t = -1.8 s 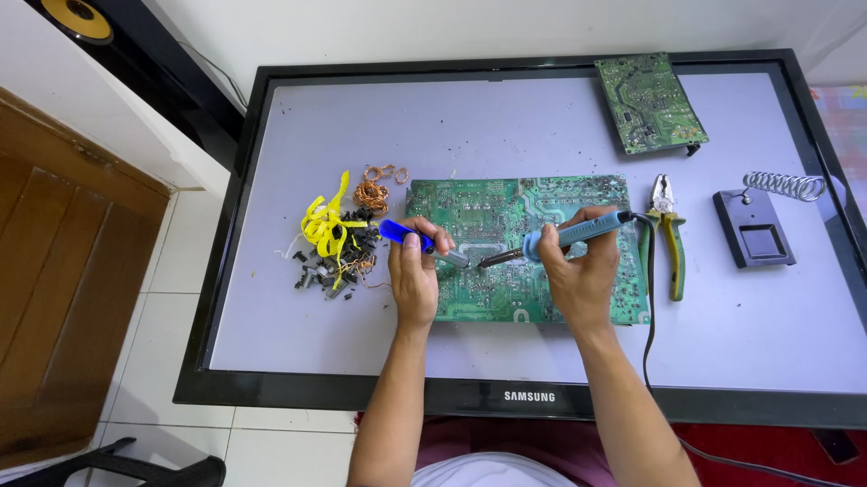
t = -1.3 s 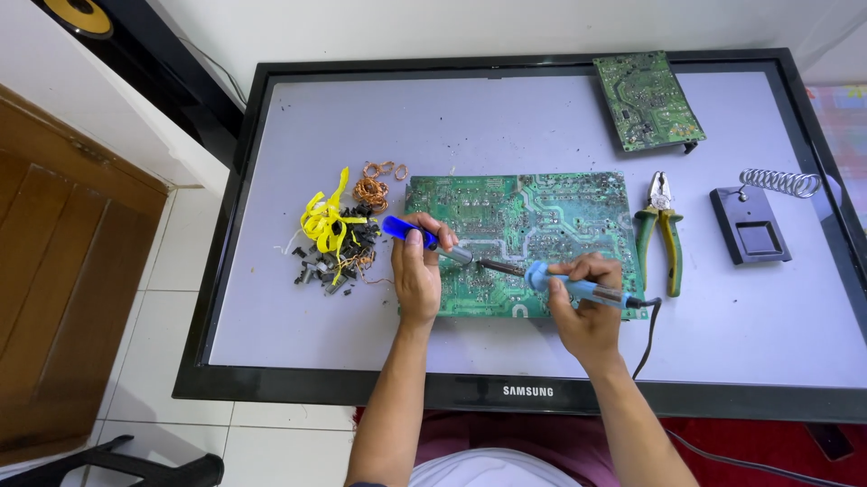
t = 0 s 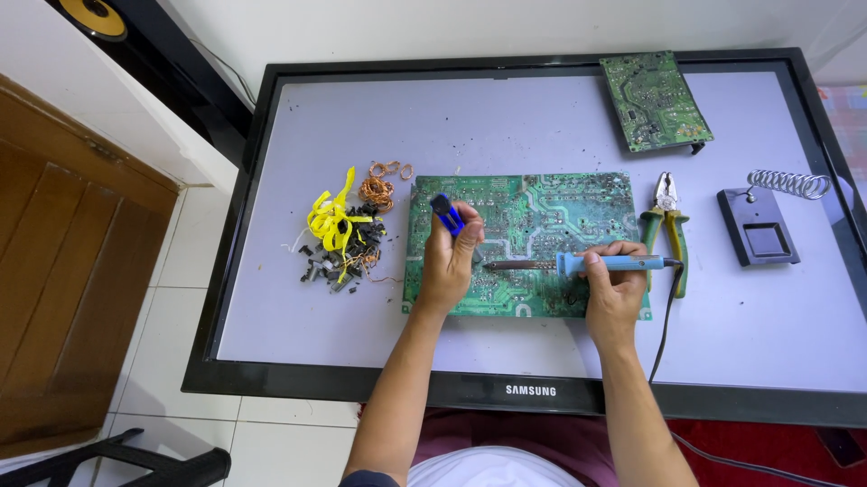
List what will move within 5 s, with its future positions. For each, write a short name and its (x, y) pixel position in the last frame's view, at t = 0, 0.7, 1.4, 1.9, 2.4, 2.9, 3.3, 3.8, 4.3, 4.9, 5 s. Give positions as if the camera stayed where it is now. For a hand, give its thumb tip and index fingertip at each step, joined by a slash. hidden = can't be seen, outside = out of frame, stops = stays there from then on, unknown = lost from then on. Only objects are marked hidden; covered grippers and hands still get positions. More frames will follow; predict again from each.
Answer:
blue desoldering pump: (454, 225) (413, 247) (433, 234) (391, 234) (396, 240) (416, 241) (416, 241) (410, 251) (414, 234) stops
light blue soldering iron: (576, 264) (558, 261) (533, 234) (515, 229) (530, 223) (560, 242) (560, 244) (553, 249) (545, 246) (552, 241) (552, 242)
left hand: (474, 222)/(478, 219) (388, 237)/(432, 257) (440, 232)/(458, 242) (407, 230)/(400, 213) (409, 232)/(399, 217) (430, 232)/(422, 223) (431, 232)/(423, 225) (367, 259)/(427, 257) (412, 233)/(436, 240) (406, 232)/(429, 235) (406, 233)/(431, 233)
right hand: (591, 250)/(607, 255) (577, 245)/(583, 251) (524, 218)/(545, 222) (504, 213)/(520, 223) (529, 199)/(538, 204) (573, 215)/(583, 231) (576, 219)/(583, 234) (570, 223)/(576, 238) (550, 226)/(561, 235) (565, 216)/(572, 229) (565, 217)/(575, 230)

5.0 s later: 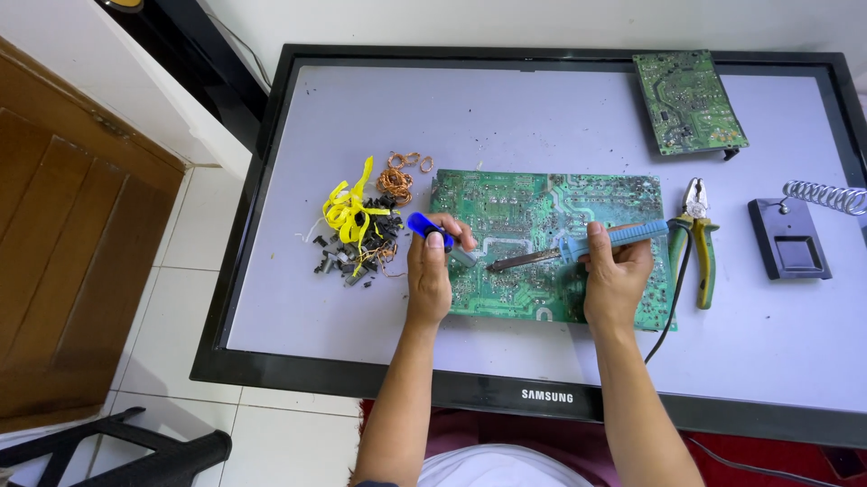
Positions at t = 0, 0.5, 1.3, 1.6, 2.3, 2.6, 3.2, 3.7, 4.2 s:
blue desoldering pump: (442, 238) (437, 245) (436, 249) (437, 249) (450, 245) (463, 243) (428, 234) (447, 250) (456, 243)
left hand: (433, 233)/(458, 234) (434, 242)/(457, 240) (425, 246)/(448, 240) (426, 247)/(449, 242) (444, 241)/(467, 239) (462, 243)/(484, 239) (437, 229)/(443, 226) (432, 242)/(464, 270) (459, 245)/(482, 250)
right hand: (596, 222)/(605, 236) (599, 232)/(601, 242) (606, 233)/(606, 243) (597, 234)/(602, 243) (612, 233)/(615, 245) (616, 234)/(620, 244) (609, 229)/(609, 241) (601, 231)/(602, 241) (592, 236)/(599, 243)

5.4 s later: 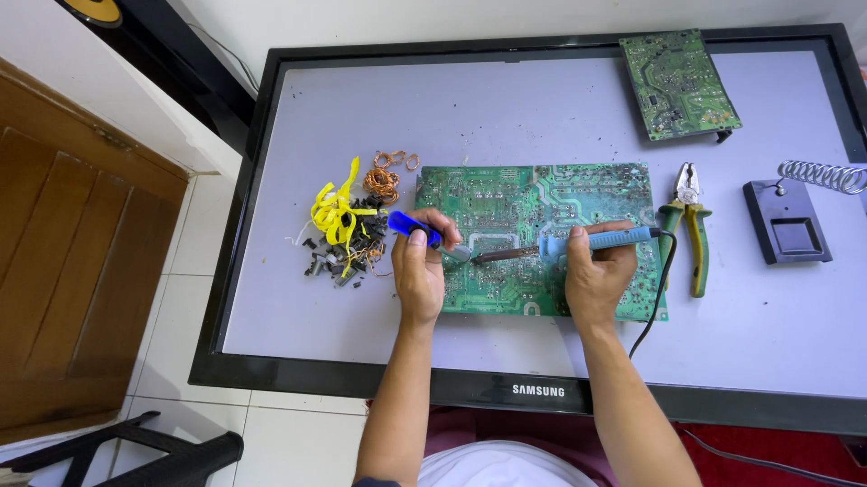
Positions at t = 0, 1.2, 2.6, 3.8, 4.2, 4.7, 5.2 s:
blue desoldering pump: (429, 237) (418, 245) (424, 235) (419, 238) (411, 248) (429, 232) (422, 230)
light blue soldering iron: (564, 246) (566, 245) (567, 254) (576, 242) (579, 232) (577, 232) (582, 241)
left hand: (419, 230)/(445, 227) (375, 251)/(439, 260) (416, 230)/(440, 236) (431, 228)/(439, 229) (373, 242)/(430, 269) (432, 231)/(453, 235) (419, 225)/(441, 224)
right hand: (580, 227)/(585, 237) (588, 222)/(590, 236) (580, 235)/(604, 232) (595, 220)/(613, 220) (603, 214)/(617, 220) (600, 215)/(616, 218) (606, 218)/(621, 222)

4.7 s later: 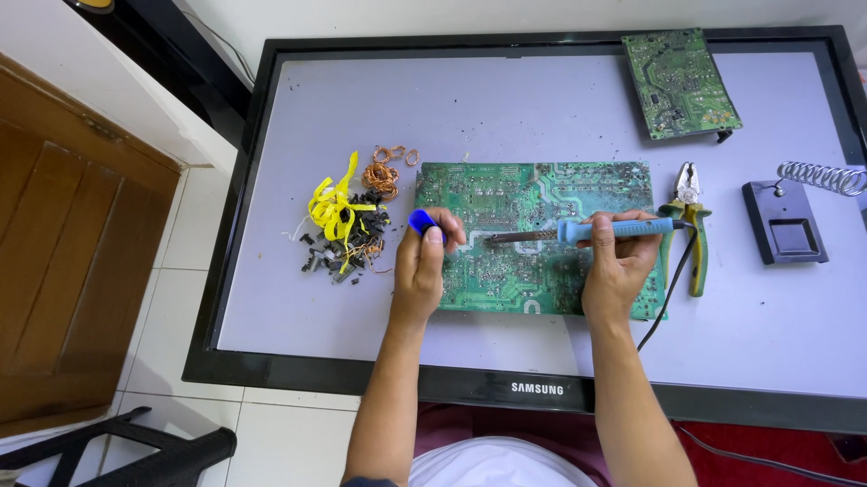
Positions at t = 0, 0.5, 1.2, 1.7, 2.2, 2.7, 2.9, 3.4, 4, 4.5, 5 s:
blue desoldering pump: (432, 230) (426, 228) (445, 226) (457, 231) (426, 236) (427, 248) (429, 235) (442, 228) (421, 241) (443, 241) (445, 241)
light blue soldering iron: (580, 231) (586, 240) (590, 248) (594, 248) (594, 246) (590, 247) (586, 247) stops
left hand: (435, 229)/(456, 234) (422, 223)/(445, 222) (471, 221)/(460, 211) (480, 226)/(473, 224) (391, 240)/(440, 231) (413, 239)/(448, 261) (427, 233)/(454, 247) (450, 228)/(472, 226) (414, 237)/(438, 231) (439, 237)/(461, 233) (441, 238)/(464, 235)
right hand: (603, 214)/(620, 218) (610, 218)/(624, 222) (608, 233)/(638, 224) (612, 233)/(641, 224) (617, 227)/(641, 221) (617, 224)/(635, 224) (612, 223)/(630, 223) (607, 218)/(626, 222) (608, 216)/(631, 221) (607, 219)/(632, 228) (605, 224)/(631, 229)

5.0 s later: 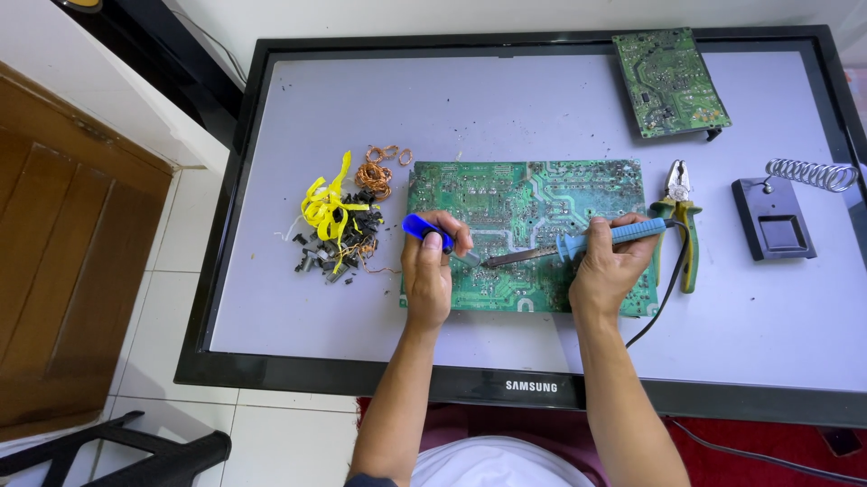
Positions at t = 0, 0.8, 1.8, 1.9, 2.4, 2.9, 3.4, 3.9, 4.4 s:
blue desoldering pump: (438, 237) (439, 239) (451, 234) (453, 232) (420, 232) (433, 250) (450, 235) (426, 235) (442, 234)
light blue soldering iron: (576, 243) (557, 207) (596, 240) (600, 241) (588, 245) (584, 245) (575, 230) (570, 223) (569, 224)
left hand: (434, 234)/(456, 231) (434, 234)/(456, 232) (453, 234)/(472, 228) (483, 241)/(477, 221) (437, 226)/(440, 217) (414, 240)/(458, 273) (457, 235)/(477, 238) (448, 233)/(442, 213) (459, 228)/(454, 210)
right hand: (597, 220)/(623, 226) (568, 181)/(586, 173) (620, 210)/(644, 220) (625, 211)/(652, 222) (619, 213)/(631, 223) (613, 214)/(628, 222) (590, 199)/(610, 206) (581, 192)/(598, 197) (580, 196)/(596, 195)

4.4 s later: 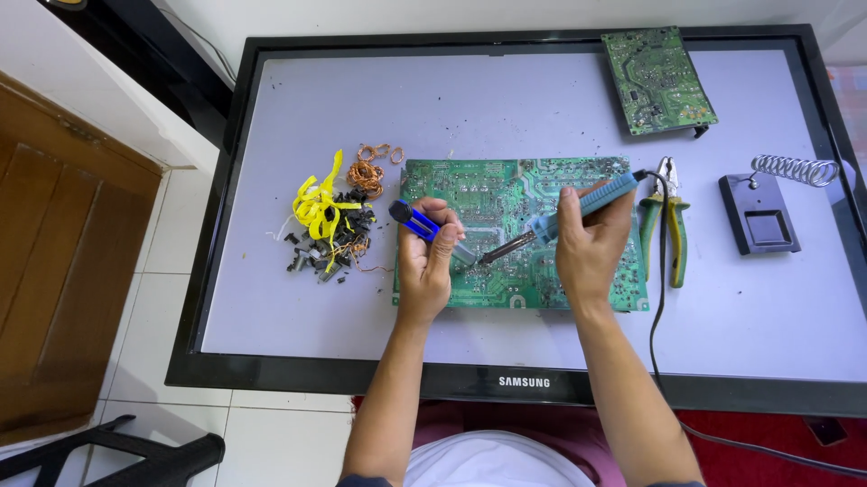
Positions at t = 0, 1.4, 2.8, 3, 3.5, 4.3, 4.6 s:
blue desoldering pump: (432, 233) (438, 240) (449, 229) (452, 229) (471, 228) (434, 234) (434, 230)
light blue soldering iron: (558, 221) (594, 240) (588, 249) (597, 249) (607, 248) (588, 250) (587, 251)
left hand: (449, 226)/(443, 208) (438, 242)/(462, 248) (439, 226)/(468, 226) (446, 227)/(475, 227) (498, 236)/(499, 225) (413, 227)/(455, 257) (430, 223)/(462, 245)
right hand: (569, 192)/(584, 192) (624, 218)/(629, 224) (609, 225)/(626, 230) (621, 226)/(638, 232) (636, 226)/(650, 233) (617, 228)/(631, 233) (611, 229)/(629, 233)

